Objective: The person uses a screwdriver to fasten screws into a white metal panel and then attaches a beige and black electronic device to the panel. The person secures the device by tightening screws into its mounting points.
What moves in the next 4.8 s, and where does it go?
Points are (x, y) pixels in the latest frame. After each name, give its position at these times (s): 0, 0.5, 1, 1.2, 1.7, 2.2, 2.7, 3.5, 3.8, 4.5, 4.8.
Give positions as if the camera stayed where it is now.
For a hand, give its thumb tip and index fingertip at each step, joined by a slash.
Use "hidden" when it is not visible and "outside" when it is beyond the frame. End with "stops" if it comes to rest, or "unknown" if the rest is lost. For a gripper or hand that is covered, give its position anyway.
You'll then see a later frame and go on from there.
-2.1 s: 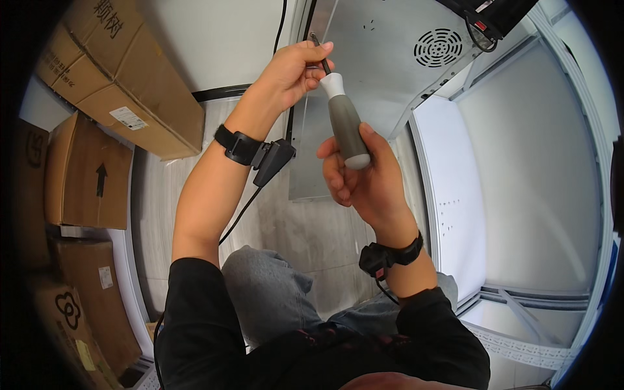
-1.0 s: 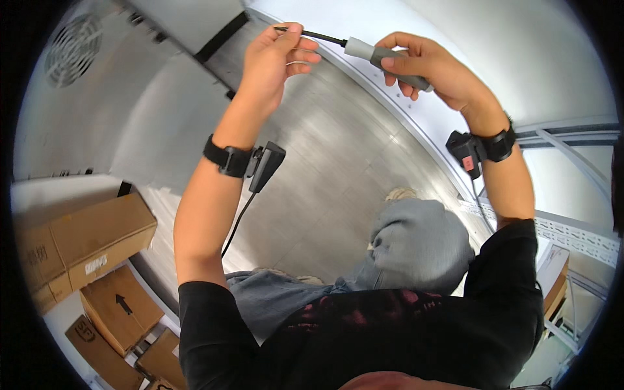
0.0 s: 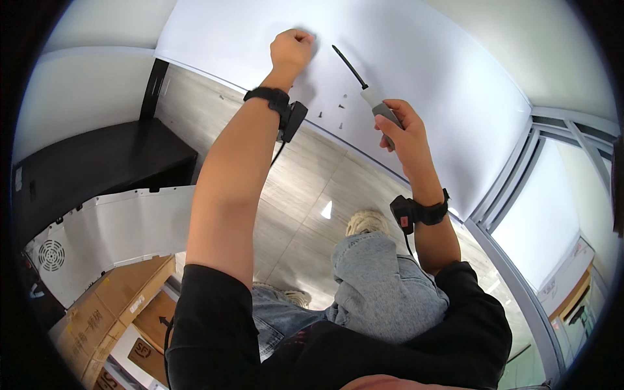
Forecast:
grey-handled screwdriver: (371, 96) (259, 146) (183, 241) (163, 274) (145, 297) (135, 291) (132, 295) (135, 284) stops
small metal screw: (261, 79) (197, 134) (152, 237) (143, 257) (118, 270) (112, 252) (111, 253) hidden hidden hidden hidden
left hand: (310, 39)/(306, 38) (190, 138)/(196, 134) (151, 235)/(154, 233) (142, 256)/(145, 254) (119, 270)/(119, 267) (114, 253)/(114, 249) (113, 252)/(113, 251) (114, 258)/(115, 254) (113, 264)/(114, 260) stops
right hand: (379, 116)/(380, 107) (281, 156)/(270, 141) (197, 246)/(186, 233) (173, 284)/(165, 269) (161, 312)/(152, 300) (149, 305)/(146, 294) (146, 308)/(141, 298) (144, 310)/(141, 298) (141, 309)/(148, 306) (142, 304)/(151, 305) (141, 303)/(151, 301)

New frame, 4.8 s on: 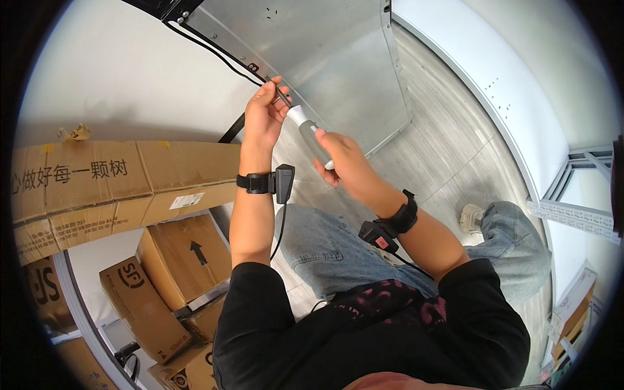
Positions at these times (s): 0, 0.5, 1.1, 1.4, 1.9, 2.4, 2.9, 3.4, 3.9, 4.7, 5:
grey-handled screwdriver: (300, 118) (301, 116) (299, 118) (301, 128) (421, 103) (505, 117) (512, 122) (507, 111) (469, 97) (447, 85) (420, 74)
small metal screw: hidden hidden hidden hidden hidden (494, 74) (494, 74) (471, 71) (440, 68) (403, 76) (362, 68)
left hand: (271, 85)/(278, 82) (273, 83)/(279, 81) (274, 79)/(281, 74) (278, 85)/(280, 76) (381, 84)/(383, 87) (486, 90)/(483, 92) (485, 79)/(480, 73) (482, 68)/(483, 71) (431, 70)/(436, 70) (395, 77)/(401, 79) (353, 68)/(359, 68)
right hand: (320, 130)/(312, 149) (316, 138)/(323, 138) (327, 132)/(312, 153) (330, 146)/(310, 166) (442, 121)/(446, 110) (515, 127)/(510, 121) (516, 131)/(514, 127) (512, 120)/(509, 116) (479, 105)/(474, 98) (461, 91)/(455, 79) (446, 84)/(435, 63)

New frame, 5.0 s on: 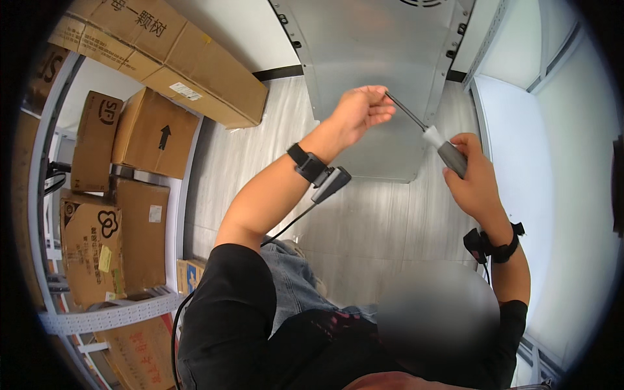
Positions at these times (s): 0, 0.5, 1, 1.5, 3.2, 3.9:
grey-handled screwdriver: (433, 136) (325, 125) (315, 121) (313, 115) stops
small metal screw: (385, 92) (312, 83) (313, 72) (314, 65) (300, 67) (300, 66)
left hand: (380, 89)/(386, 92) (311, 81)/(322, 84) (316, 72)/(324, 78) (317, 68)/(320, 73) (317, 72)/(326, 73) (317, 76)/(324, 76)
right hand: (451, 166)/(456, 139) (326, 156)/(342, 140) (309, 151)/(323, 136) (305, 143)/(320, 130) (312, 128)/(304, 135) (318, 131)/(302, 138)

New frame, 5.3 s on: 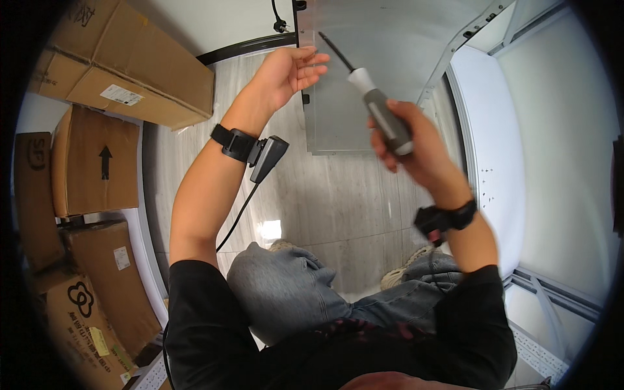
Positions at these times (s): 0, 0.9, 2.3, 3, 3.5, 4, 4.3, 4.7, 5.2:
grey-handled screwdriver: (365, 86) (490, 212) (421, 183) (412, 172) (386, 165) (360, 151) (352, 149) stops
small metal screw: hidden hidden (392, 149) (367, 152) (353, 140) (346, 116) stops
left hand: (310, 49)/(320, 52) (467, 192)/(467, 185) (388, 148)/(392, 148) (364, 151)/(368, 152) (352, 137)/(354, 138) (345, 118)/(343, 116) stops
right hand: (396, 99)/(374, 126) (492, 230)/(489, 218) (432, 192)/(426, 184) (423, 186)/(421, 173) (392, 180)/(392, 172) (359, 163)/(361, 156) (352, 161)/(357, 157) stops

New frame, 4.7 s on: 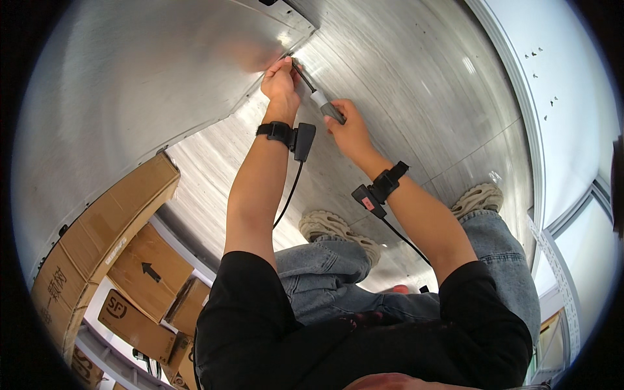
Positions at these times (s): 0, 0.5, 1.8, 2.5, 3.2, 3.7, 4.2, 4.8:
right hand: (325, 117)/(332, 106) (324, 116)/(331, 105) (334, 105)/(339, 105) (332, 105)/(338, 109) (331, 103)/(331, 115) (334, 104)/(331, 116) (332, 104)/(339, 111) (339, 102)/(332, 117)

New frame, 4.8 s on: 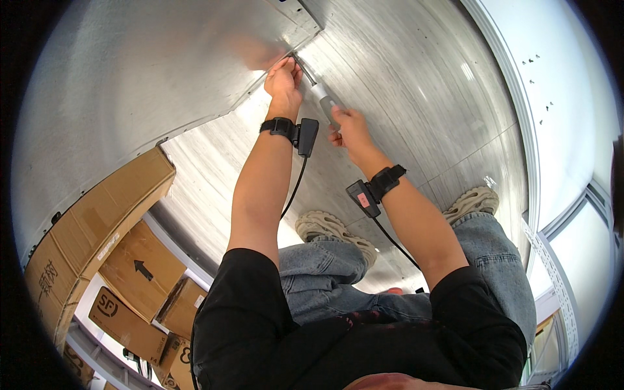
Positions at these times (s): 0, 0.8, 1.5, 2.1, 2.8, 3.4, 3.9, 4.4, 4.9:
grey-handled screwdriver: (320, 92) (321, 91) (323, 91) (319, 92) (400, 89) (512, 123) (462, 107) (336, 117) (308, 143)
small metal screw: hidden hidden hidden hidden hidden (516, 69) (429, 49) (279, 59) (264, 111)
left hand: (293, 59)/(288, 58) (293, 60)/(289, 59) (293, 61)/(289, 59) (292, 61)/(288, 60) (369, 46)/(373, 46) (515, 74)/(515, 63) (443, 34)/(447, 40) (267, 58)/(278, 58) (257, 110)/(265, 109)
right hand: (340, 103)/(332, 118) (340, 103)/(337, 116) (340, 104)/(336, 117) (339, 105)/(327, 118) (412, 114)/(406, 106) (503, 145)/(508, 132) (463, 130)/(463, 117) (352, 138)/(350, 121) (321, 157)/(323, 142)

